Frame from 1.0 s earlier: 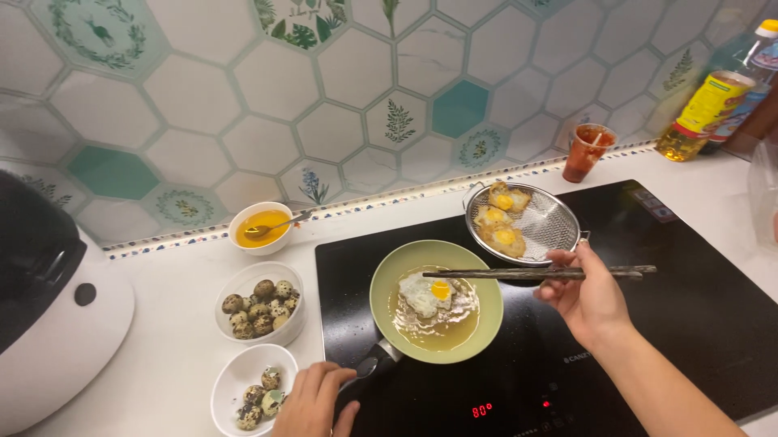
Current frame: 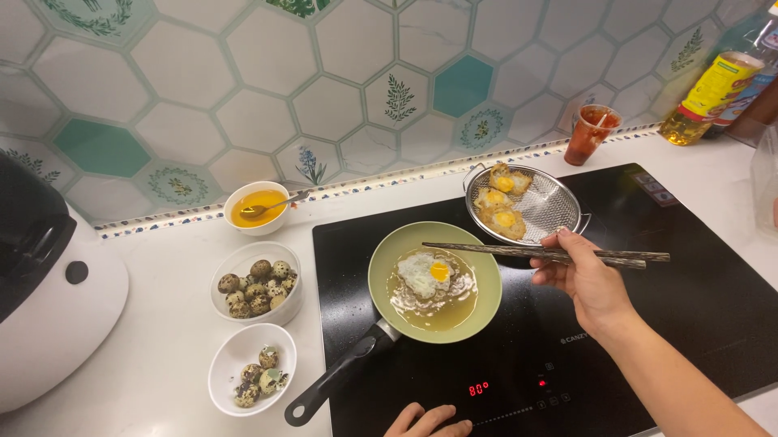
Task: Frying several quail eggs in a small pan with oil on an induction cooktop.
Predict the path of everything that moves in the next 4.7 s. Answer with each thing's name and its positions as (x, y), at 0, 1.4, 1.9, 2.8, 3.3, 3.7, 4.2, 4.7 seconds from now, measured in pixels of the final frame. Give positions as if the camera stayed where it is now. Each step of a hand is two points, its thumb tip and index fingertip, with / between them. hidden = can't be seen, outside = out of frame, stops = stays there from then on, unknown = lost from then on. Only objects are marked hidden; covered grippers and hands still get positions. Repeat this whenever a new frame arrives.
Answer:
pair of dark chopsticks: (546, 252) (495, 274) (500, 276) (520, 289) (529, 275) (547, 262) (525, 268) (519, 275)
fried quail egg with bright white and yellow yolk: (427, 273) (423, 289) (422, 289) (425, 285) (427, 280) (426, 280) (417, 279) (408, 288)
left hand: outside/(467, 429) (345, 396)/(337, 354) stops
right hand: (565, 233)/(545, 246) (486, 264)/(475, 264) (492, 265)/(479, 263) (514, 268)/(502, 282) (518, 252)/(509, 269) (532, 246)/(523, 256) (513, 255)/(504, 260) (506, 264)/(499, 265)

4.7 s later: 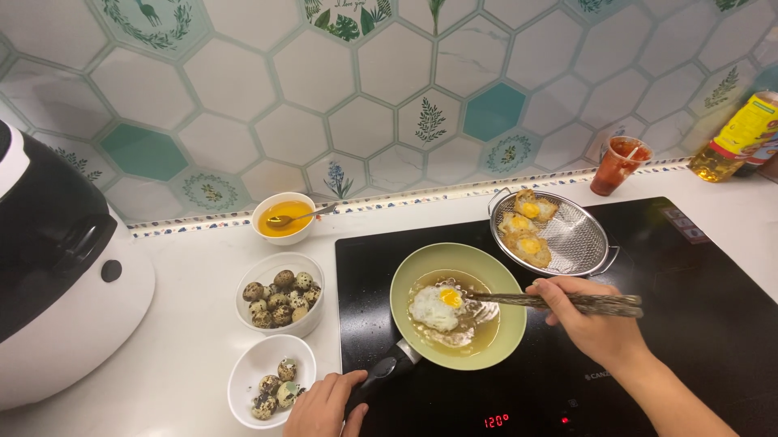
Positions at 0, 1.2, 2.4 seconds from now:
pair of dark chopsticks: (553, 301) (546, 322) (540, 335)
fried quail egg with bright white and yellow yolk: (438, 306) (456, 306) (450, 303)
left hand: (361, 411)/(362, 369) (374, 406)/(361, 352) (377, 394)/(368, 362)
right hand: (540, 289)/(531, 290) (540, 318)/(526, 308) (535, 324)/(521, 321)

